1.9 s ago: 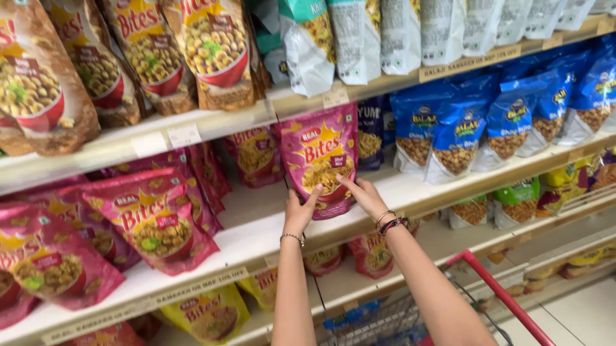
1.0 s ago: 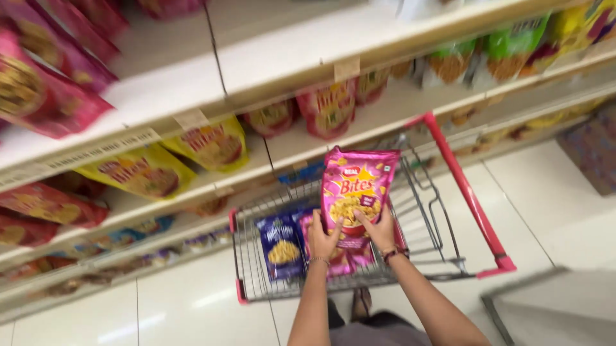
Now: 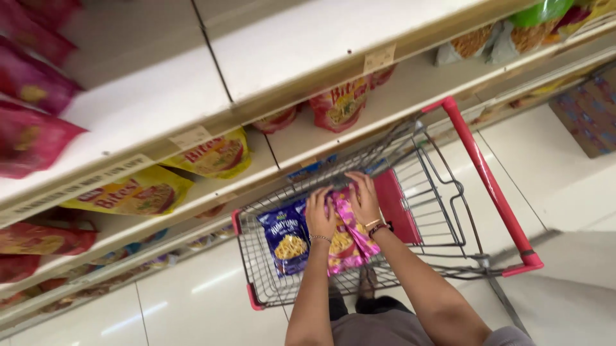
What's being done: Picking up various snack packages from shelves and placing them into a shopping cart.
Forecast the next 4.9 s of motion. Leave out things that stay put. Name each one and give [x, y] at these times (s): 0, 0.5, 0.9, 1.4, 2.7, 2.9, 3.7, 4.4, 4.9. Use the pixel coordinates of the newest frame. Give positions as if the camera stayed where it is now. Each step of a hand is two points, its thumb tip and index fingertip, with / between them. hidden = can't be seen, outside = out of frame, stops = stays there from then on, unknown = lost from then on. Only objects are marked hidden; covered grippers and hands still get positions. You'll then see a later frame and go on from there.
pink Real Bites Bhel Mix pouch: outside outside outside outside [297, 210] [306, 215] [336, 236] outside outside
left hand: [331, 201]/[331, 187] [257, 116]/[255, 89] [191, 45]/[192, 50] outside [297, 195]/[257, 186] [308, 217]/[280, 213] [344, 261]/[325, 248] [271, 141]/[270, 128] outside
right hand: [350, 185]/[347, 173] [287, 81]/[274, 63] [211, 24]/outside outside [312, 201]/[322, 160] [323, 225]/[332, 192] [358, 253]/[366, 240] [320, 126]/[313, 113] outside

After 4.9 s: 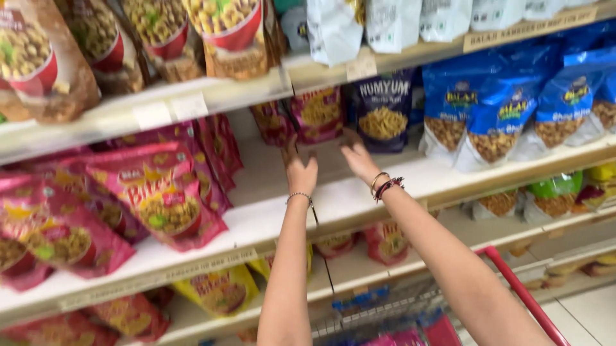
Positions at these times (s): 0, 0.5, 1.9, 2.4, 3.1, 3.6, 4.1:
pink Real Bites Bhel Mix pouch: [319, 112] [324, 119] [386, 296] outside outside stops
pink Real Bites Bhel Mix pouch: [270, 122] [270, 122] [270, 122] [270, 122] [270, 122] [270, 122] [290, 138]
left hand: [312, 152]/[295, 133] [323, 126]/[295, 116] [370, 316]/[361, 317] outside [352, 293]/[349, 281] [280, 162]/[272, 146] [269, 130]/[272, 131]
right hand: [341, 144]/[343, 128] [336, 120]/[353, 111] [404, 311]/[409, 304] outside [376, 282]/[368, 273] [307, 155]/[308, 143] [295, 141]/[307, 120]

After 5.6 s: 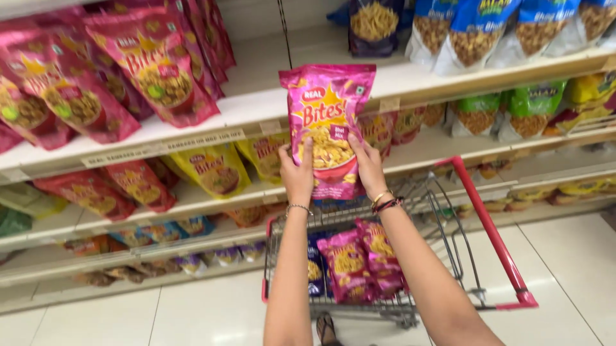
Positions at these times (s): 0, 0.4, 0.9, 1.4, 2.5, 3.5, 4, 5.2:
pink Real Bites Bhel Mix pouch: [327, 130] [343, 218] [362, 264] [356, 272] [356, 272] [356, 272] [356, 272] hidden
dark blue Numyums snack bag: [373, 25] hidden hidden hidden [373, 40] [311, 219] [308, 278] [259, 281]
pink-red Real Bites Chana pouch: [69, 94] [69, 94] [69, 94] [69, 94] [69, 94] [69, 94] [69, 94] [30, 75]
left hand: [309, 141]/[295, 148] [330, 227]/[325, 226] [348, 274]/[338, 272] [329, 206]/[329, 194] [361, 53]/[344, 49] [306, 231]/[295, 235] [306, 291]/[291, 291] [118, 116]/[24, 110]
right hand: [353, 138]/[343, 136] [364, 220]/[360, 216] [376, 266]/[379, 265] [382, 187]/[387, 178] [375, 73]/[400, 55] [323, 243]/[335, 231] [316, 298]/[318, 292] [160, 112]/[190, 56]

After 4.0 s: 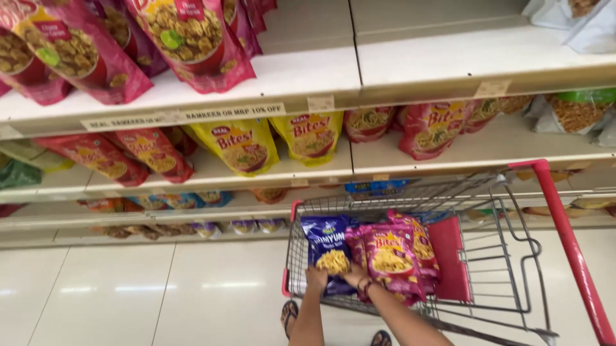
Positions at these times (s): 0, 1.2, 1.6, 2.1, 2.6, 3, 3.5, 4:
pink-red Real Bites Chana pouch: [77, 48] outside outside outside outside outside outside outside
left hand: [326, 263]/[310, 261] [120, 43]/outside [134, 60]/[43, 32] [219, 43]/[112, 14] [158, 14]/outside [155, 35]/[61, 20] [127, 41]/[42, 29] [11, 117]/outside
right hand: [337, 273]/[339, 266] [176, 42]/outside [193, 38]/outside [238, 24]/outside [206, 8]/outside [196, 33]/outside [191, 31]/outside [101, 23]/outside

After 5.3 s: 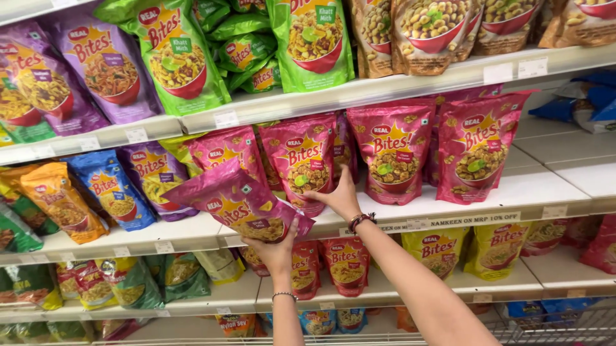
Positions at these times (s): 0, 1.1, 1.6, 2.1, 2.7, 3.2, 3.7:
pink Real Bites Bhel Mix pouch: [241, 205] [151, 231] [162, 204] [138, 218] [141, 217] [144, 203] [174, 189]
pink-red Real Bites Chana pouch: [304, 163] [277, 184] [196, 178] [153, 196] stops
pink Real Bites Bhel Mix pouch: [344, 149] [344, 149] [344, 149] [312, 145] [301, 171] [364, 181] [385, 182]
left hand: [296, 220]/[243, 221] [224, 244]/[165, 258] [242, 232]/[190, 231] [239, 238]/[187, 237] [245, 238]/[196, 236] [255, 229]/[206, 220] [289, 217]/[249, 202]
right hand: [307, 193]/[343, 161] [301, 212]/[314, 184] [254, 214]/[276, 179] [309, 176]/[353, 140] [298, 215]/[348, 172] [335, 213]/[397, 185] [349, 215]/[417, 185]

